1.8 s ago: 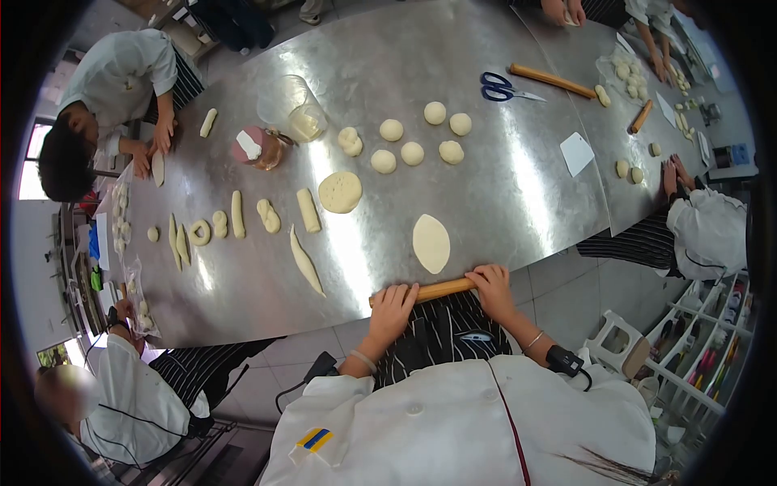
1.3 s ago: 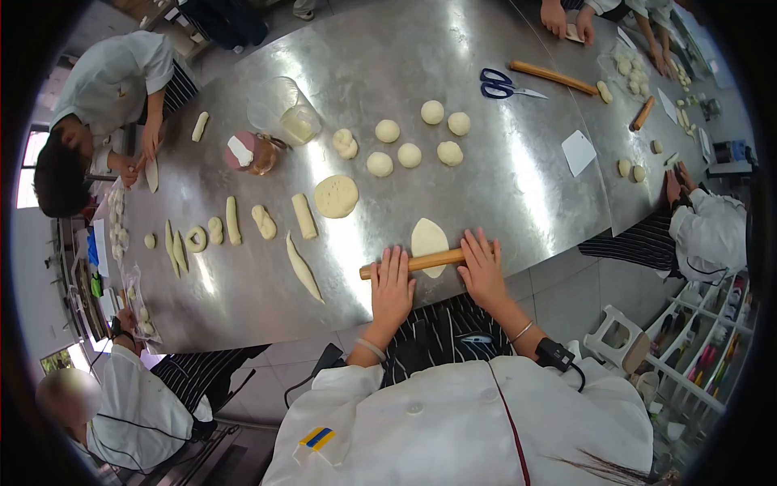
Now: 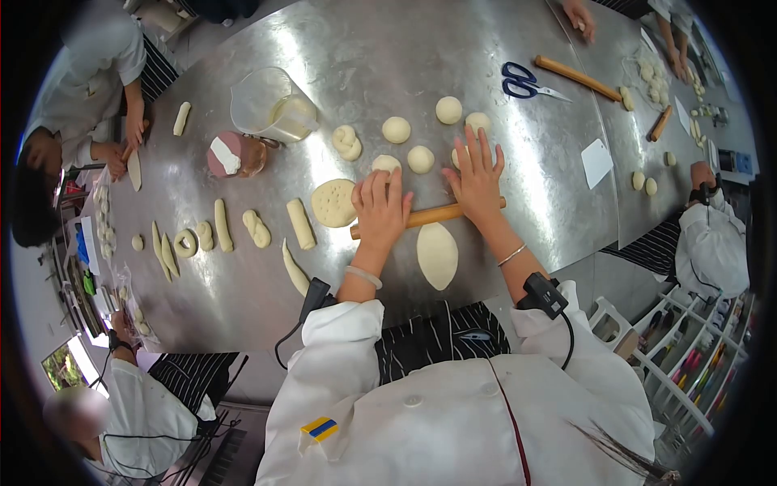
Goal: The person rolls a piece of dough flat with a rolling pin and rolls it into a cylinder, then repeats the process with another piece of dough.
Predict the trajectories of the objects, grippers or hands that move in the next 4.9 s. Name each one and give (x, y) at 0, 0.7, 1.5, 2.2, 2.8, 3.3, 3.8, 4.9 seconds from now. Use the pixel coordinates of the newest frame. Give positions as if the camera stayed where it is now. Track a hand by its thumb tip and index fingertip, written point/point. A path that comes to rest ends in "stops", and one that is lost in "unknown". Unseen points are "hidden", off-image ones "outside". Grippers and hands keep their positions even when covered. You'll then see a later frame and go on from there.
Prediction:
wooden rolling pin: (430, 216) (441, 228) (437, 253) (439, 284) (445, 298) (437, 276) (434, 258) (431, 230)
left hand: (407, 196)/(392, 168) (407, 248)/(400, 229) (415, 234)/(398, 207) (435, 307)/(410, 272) (402, 311)/(410, 292) (420, 295)/(401, 266) (420, 262)/(405, 229) (391, 211)/(390, 174)
right hand: (446, 173)/(454, 143) (469, 233)/(466, 213) (461, 213)/(479, 185) (457, 295)/(471, 263) (484, 299)/(479, 286) (456, 285)/(466, 253) (451, 250)/(462, 215) (449, 188)/(460, 153)

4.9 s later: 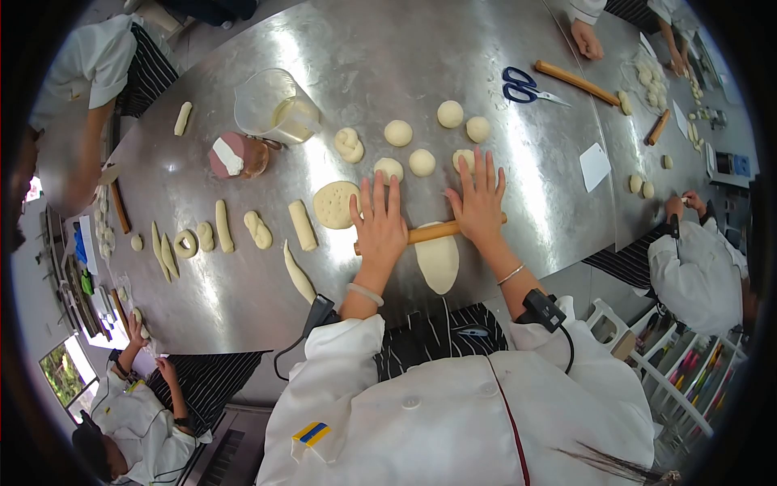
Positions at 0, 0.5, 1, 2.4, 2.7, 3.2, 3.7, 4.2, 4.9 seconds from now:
wooden rolling pin: (432, 232) (430, 223) (433, 245) (441, 289) (444, 312) (444, 272) (438, 265) (436, 249) (429, 224)
left hand: (393, 213)/(392, 177) (399, 192)/(406, 170) (420, 242)/(409, 211) (420, 307)/(412, 274) (404, 324)/(416, 306) (402, 295)/(408, 273) (423, 286)/(406, 256) (421, 253)/(403, 218) (394, 212)/(399, 179)
right hand: (450, 191)/(461, 157) (452, 172)/(452, 148) (457, 217)/(467, 189) (462, 298)/(470, 266) (480, 311)/(475, 296) (482, 275)/(482, 253) (456, 286)/(475, 248) (452, 251)/(467, 214) (445, 202)/(453, 165)

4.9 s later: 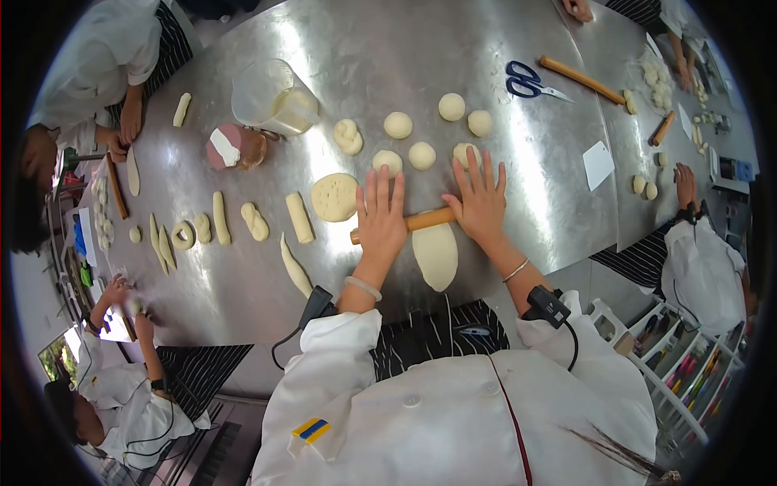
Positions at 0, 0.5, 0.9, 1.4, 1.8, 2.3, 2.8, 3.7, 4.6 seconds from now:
wooden rolling pin: (429, 219) (425, 198) (434, 228) (437, 240) (436, 254) (436, 280) (436, 293) (443, 271) (435, 246)
left hand: (393, 205)/(398, 172) (397, 221)/(395, 199) (394, 244)/(396, 225) (406, 220)/(400, 200) (429, 247)/(408, 212) (429, 310)/(411, 276) (404, 313)/(407, 295) (408, 294)/(409, 270) (426, 243)/(407, 210)
right hand: (445, 196)/(454, 159) (451, 198)/(450, 184) (465, 230)/(461, 214) (469, 194)/(475, 184) (463, 229)/(476, 201) (458, 297)/(470, 270) (471, 313)/(476, 294) (475, 278)/(484, 252) (452, 233)/(468, 200)

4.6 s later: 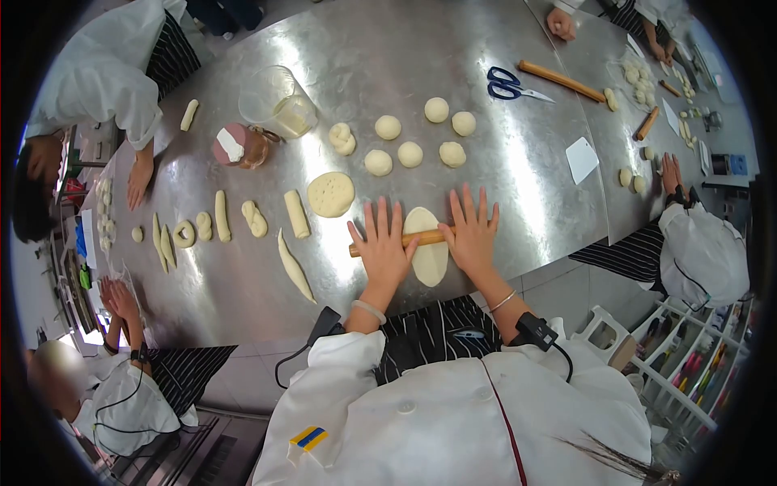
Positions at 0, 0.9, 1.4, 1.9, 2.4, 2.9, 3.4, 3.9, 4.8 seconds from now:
wooden rolling pin: (424, 238) (418, 205) (419, 205) (421, 187) (425, 224) (428, 250) (431, 263) (431, 288) (515, 208)
left hand: (416, 236)/(396, 203) (384, 175)/(383, 146) (398, 199)/(398, 176) (387, 204)/(391, 186) (396, 216)/(388, 194) (424, 285)/(402, 243) (417, 262)/(398, 223) (421, 310)/(412, 277) (394, 243)/(393, 218)
right hand: (440, 226)/(454, 193) (437, 160)/(442, 131) (439, 174)/(441, 151) (451, 196)/(449, 177) (455, 197)/(466, 171) (449, 256)/(458, 224) (451, 240)/(465, 209) (452, 295)/(458, 267) (521, 260)/(532, 247)

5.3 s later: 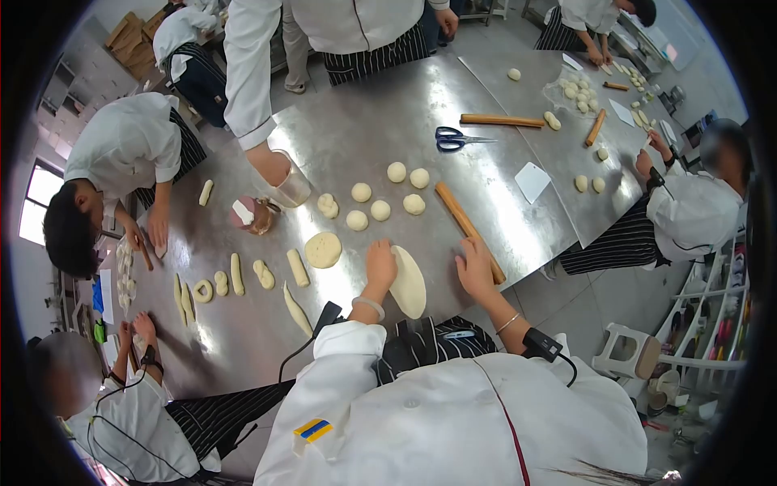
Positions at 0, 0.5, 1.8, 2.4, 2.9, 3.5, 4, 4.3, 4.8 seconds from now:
flat oval piece of dough: (407, 282) (408, 284) (414, 300) (419, 299) (415, 278) (390, 259) (391, 266) stops
left hand: (393, 256)/(389, 245) (390, 254)/(391, 248) (412, 291)/(406, 280) (415, 310)/(412, 304) (399, 294)/(398, 283) (375, 285)/(378, 272) (404, 294)/(400, 272) (422, 301)/(410, 276) (414, 300)/(403, 279)
right hand: (457, 259)/(462, 243) (404, 258)/(400, 244) (409, 300)/(399, 287) (426, 295)/(420, 287) (433, 271)/(427, 261) (417, 254)/(407, 251) (421, 284)/(409, 263) (423, 291)/(415, 265) (415, 296)/(406, 277)

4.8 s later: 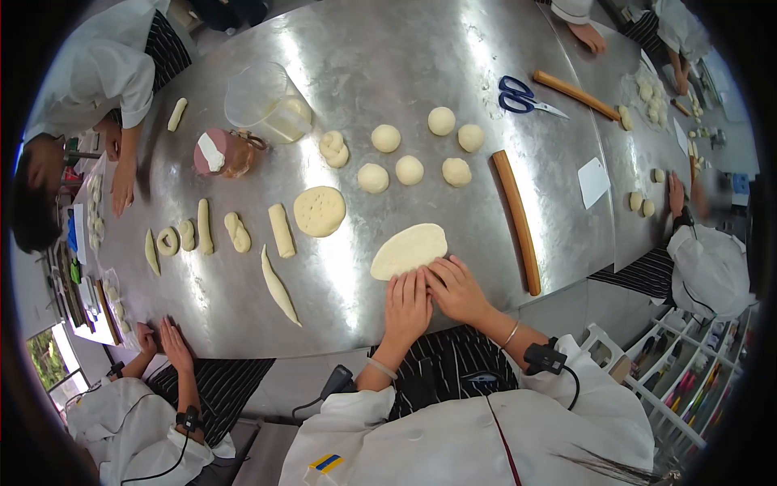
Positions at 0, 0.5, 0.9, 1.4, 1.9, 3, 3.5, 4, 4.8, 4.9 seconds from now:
left hand: (428, 295)/(420, 270) (429, 300)/(423, 281) (433, 300)/(424, 277) (427, 298)/(420, 277) (424, 307)/(421, 283) (408, 300)/(404, 279) (406, 302)/(403, 281) (427, 301)/(421, 278) (420, 311)/(415, 289) (413, 308)/(407, 287)
right hand: (431, 292)/(426, 269) (432, 297)/(428, 279) (431, 295)/(432, 287) (429, 298)/(423, 277) (445, 303)/(435, 286) (447, 279)/(440, 261) (452, 279)/(444, 264) (443, 288)/(435, 268) (451, 299)/(443, 279) (455, 289)/(448, 269)

